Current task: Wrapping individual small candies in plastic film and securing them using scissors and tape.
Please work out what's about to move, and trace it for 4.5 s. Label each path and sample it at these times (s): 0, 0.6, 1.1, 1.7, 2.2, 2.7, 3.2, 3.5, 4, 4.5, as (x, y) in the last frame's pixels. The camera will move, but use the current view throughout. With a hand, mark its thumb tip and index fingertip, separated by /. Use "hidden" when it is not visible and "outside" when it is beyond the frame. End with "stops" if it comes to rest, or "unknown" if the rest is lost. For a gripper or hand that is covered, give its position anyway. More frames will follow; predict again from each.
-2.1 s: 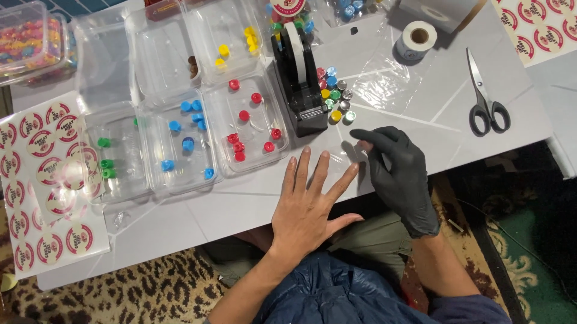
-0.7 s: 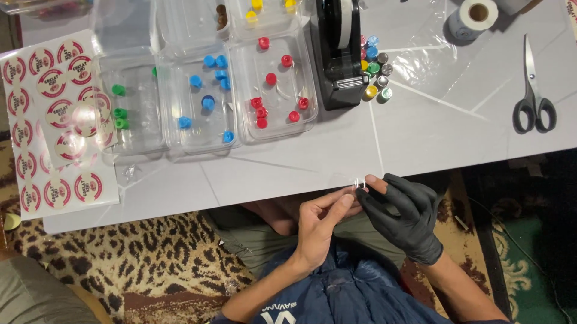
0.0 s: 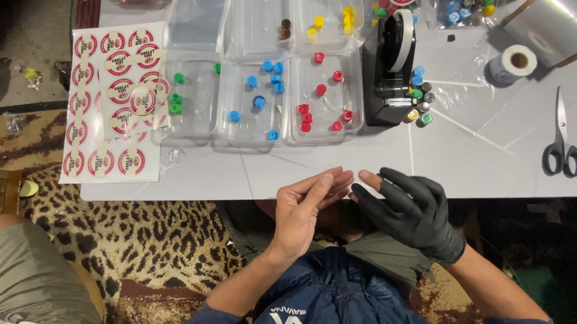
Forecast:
small yellow candy: (318, 22) (318, 22) (323, 20) (385, 141) (370, 153) (364, 153) (362, 155) (368, 163) stops
small clear plastic film wrapper: (343, 184) (321, 143) (319, 141) (343, 146) (362, 151) (365, 154) (366, 154) (371, 161) stops
left hand: (325, 180)/(341, 171) (311, 145)/(322, 134) (309, 143)/(320, 132) (333, 147)/(342, 137) (355, 150)/(362, 140) (357, 158)/(360, 137) (358, 156)/(360, 133) (364, 164)/(359, 125) (367, 167)/(360, 119) (369, 170)/(364, 129)
right hand: (374, 191)/(357, 182) (327, 17)/(317, 4) (332, 22)/(323, 5) (390, 153)/(389, 131) (381, 165)/(385, 142) (377, 165)/(382, 139) (385, 163)/(398, 133) (380, 168)/(383, 130) (377, 172)/(378, 133) (380, 168)/(383, 132)

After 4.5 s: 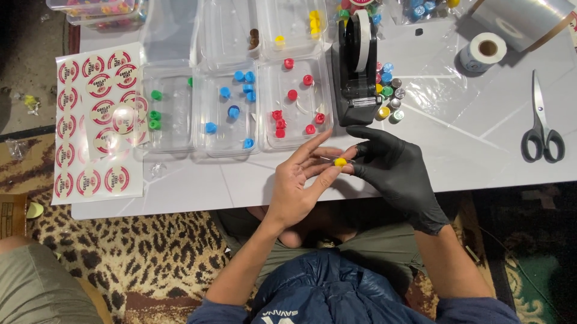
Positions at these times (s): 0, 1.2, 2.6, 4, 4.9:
small yellow candy: (340, 163) (342, 160) (340, 157) (342, 157) (338, 150)
small clear plastic film wrapper: (342, 162) (344, 157) (343, 155) (344, 155) (339, 149)
left hand: (336, 172)/(330, 132) (340, 169)/(332, 131) (336, 163)/(335, 137) (334, 163)/(335, 138) (332, 157)/(332, 137)
right hand: (349, 168)/(350, 132) (350, 151)/(350, 118) (355, 154)/(348, 125) (355, 156)/(348, 128) (360, 156)/(350, 148)

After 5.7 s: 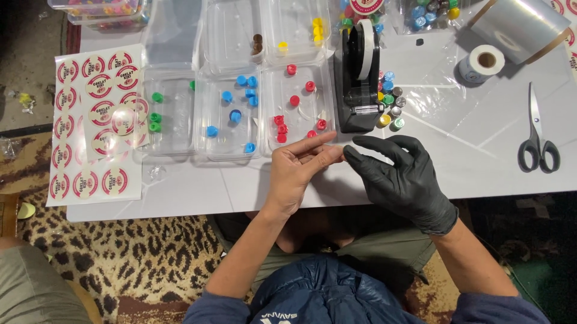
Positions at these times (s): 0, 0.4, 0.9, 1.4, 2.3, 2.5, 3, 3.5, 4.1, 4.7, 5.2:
small yellow candy: (338, 152) (338, 149) (338, 149) (339, 150) (339, 151) (339, 151) (342, 157) (343, 161) stops
small clear plastic film wrapper: (341, 152) (340, 149) (340, 150) (343, 150) (341, 151) (341, 151) (342, 158) (339, 162) (338, 161) (344, 165) (344, 164)
left hand: (333, 154)/(333, 135) (330, 153)/(331, 136) (332, 153)/(331, 133) (334, 155)/(332, 133) (334, 153)/(337, 142) (332, 153)/(337, 141) (336, 160)/(343, 146) (343, 176)/(344, 150) (339, 170)/(338, 144) (341, 170)/(339, 138) (338, 169)/(338, 137)
right hand: (370, 164)/(346, 149) (352, 177)/(375, 132) (350, 166)/(370, 137) (350, 168)/(354, 153) (363, 159)/(347, 149) (360, 160)/(350, 152) (354, 162)/(350, 153) (353, 163)/(354, 155) (351, 167)/(353, 156) (353, 168)/(357, 157) (350, 179)/(357, 143)

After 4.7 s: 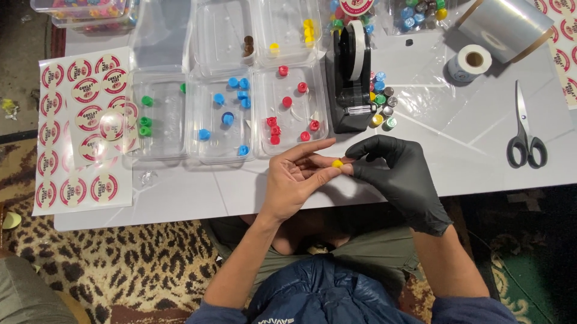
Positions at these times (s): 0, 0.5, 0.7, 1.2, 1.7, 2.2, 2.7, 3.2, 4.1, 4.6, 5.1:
small yellow candy: (337, 165) (336, 164) (335, 164) (334, 168) (336, 165) (335, 167) (340, 177) (343, 173) (324, 156) stops
small clear plastic film wrapper: (338, 166) (338, 165) (336, 165) (335, 168) (337, 165) (336, 167) (341, 177) (344, 173) (325, 157) stops
left hand: (335, 171)/(332, 139) (332, 170)/(331, 138) (332, 168)/(331, 137) (330, 173)/(334, 143) (334, 169)/(335, 144) (332, 172)/(335, 150) (334, 182)/(342, 166) (342, 180)/(343, 171) (324, 162)/(327, 153) (312, 159)/(319, 155) (319, 152)/(335, 146)
right hand: (347, 169)/(350, 158) (344, 180)/(351, 144) (342, 176)/(347, 143) (344, 176)/(345, 140) (347, 175)/(351, 137) (348, 171)/(347, 149) (363, 180)/(352, 170) (355, 170)/(352, 159) (347, 173)/(345, 152) (337, 183)/(369, 148) (325, 165)/(378, 119)

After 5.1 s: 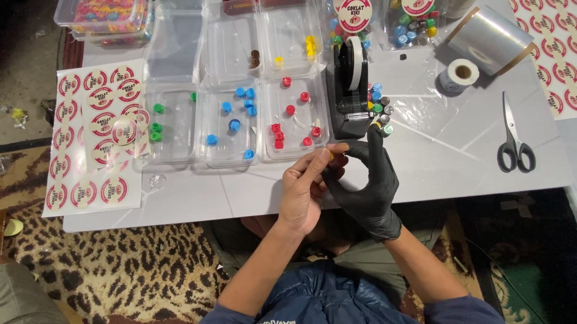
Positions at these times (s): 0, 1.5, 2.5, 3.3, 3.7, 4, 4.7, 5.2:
small yellow candy: (330, 157) (335, 158) (331, 145) (341, 159) (346, 171) (350, 179) (344, 176) (340, 173)
small clear plastic film wrapper: (331, 157) (336, 158) (332, 146) (342, 160) (348, 171) (352, 179) (345, 176) (340, 173)
left hand: (323, 154)/(338, 150) (333, 163)/(336, 155) (330, 155)/(331, 145) (337, 168)/(342, 160) (338, 181)/(343, 172) (335, 184)/(342, 175) (333, 187)/(338, 158) (339, 180)/(339, 155)
right hand: (328, 167)/(377, 123) (348, 160)/(352, 133) (349, 170)/(373, 132) (348, 169)/(368, 130) (348, 181)/(357, 147) (344, 181)/(354, 148) (350, 184)/(348, 155) (374, 109)/(391, 82)

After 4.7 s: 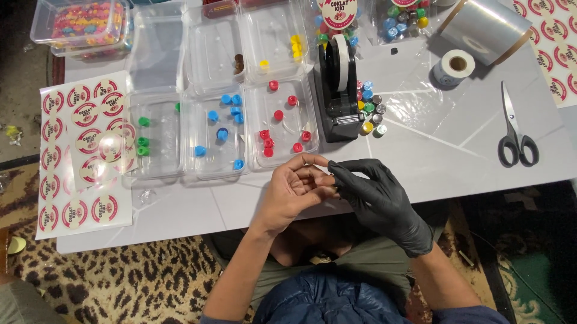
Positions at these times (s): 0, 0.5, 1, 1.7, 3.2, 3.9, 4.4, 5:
small yellow candy: (335, 184) (330, 182) (329, 159) (326, 156) (330, 154) stops
small clear plastic film wrapper: (336, 184) (330, 182) (329, 159) (326, 156) (330, 154) stops
short strip of clear tape: hidden (343, 110) (336, 108) (333, 115) (342, 146) (346, 154) (342, 159) (336, 156)
left hand: (324, 195)/(328, 165) (330, 189)/(329, 162) (333, 166)/(327, 116) (327, 167)/(325, 115) (330, 158)/(322, 135) (329, 161)/(331, 148) stops
right hand: (342, 192)/(336, 164) (361, 114)/(377, 85) (348, 110)/(354, 86) (343, 113)/(356, 78) (351, 142)/(380, 109) (354, 157)/(380, 117) (347, 164)/(359, 128) (341, 161)/(351, 117)

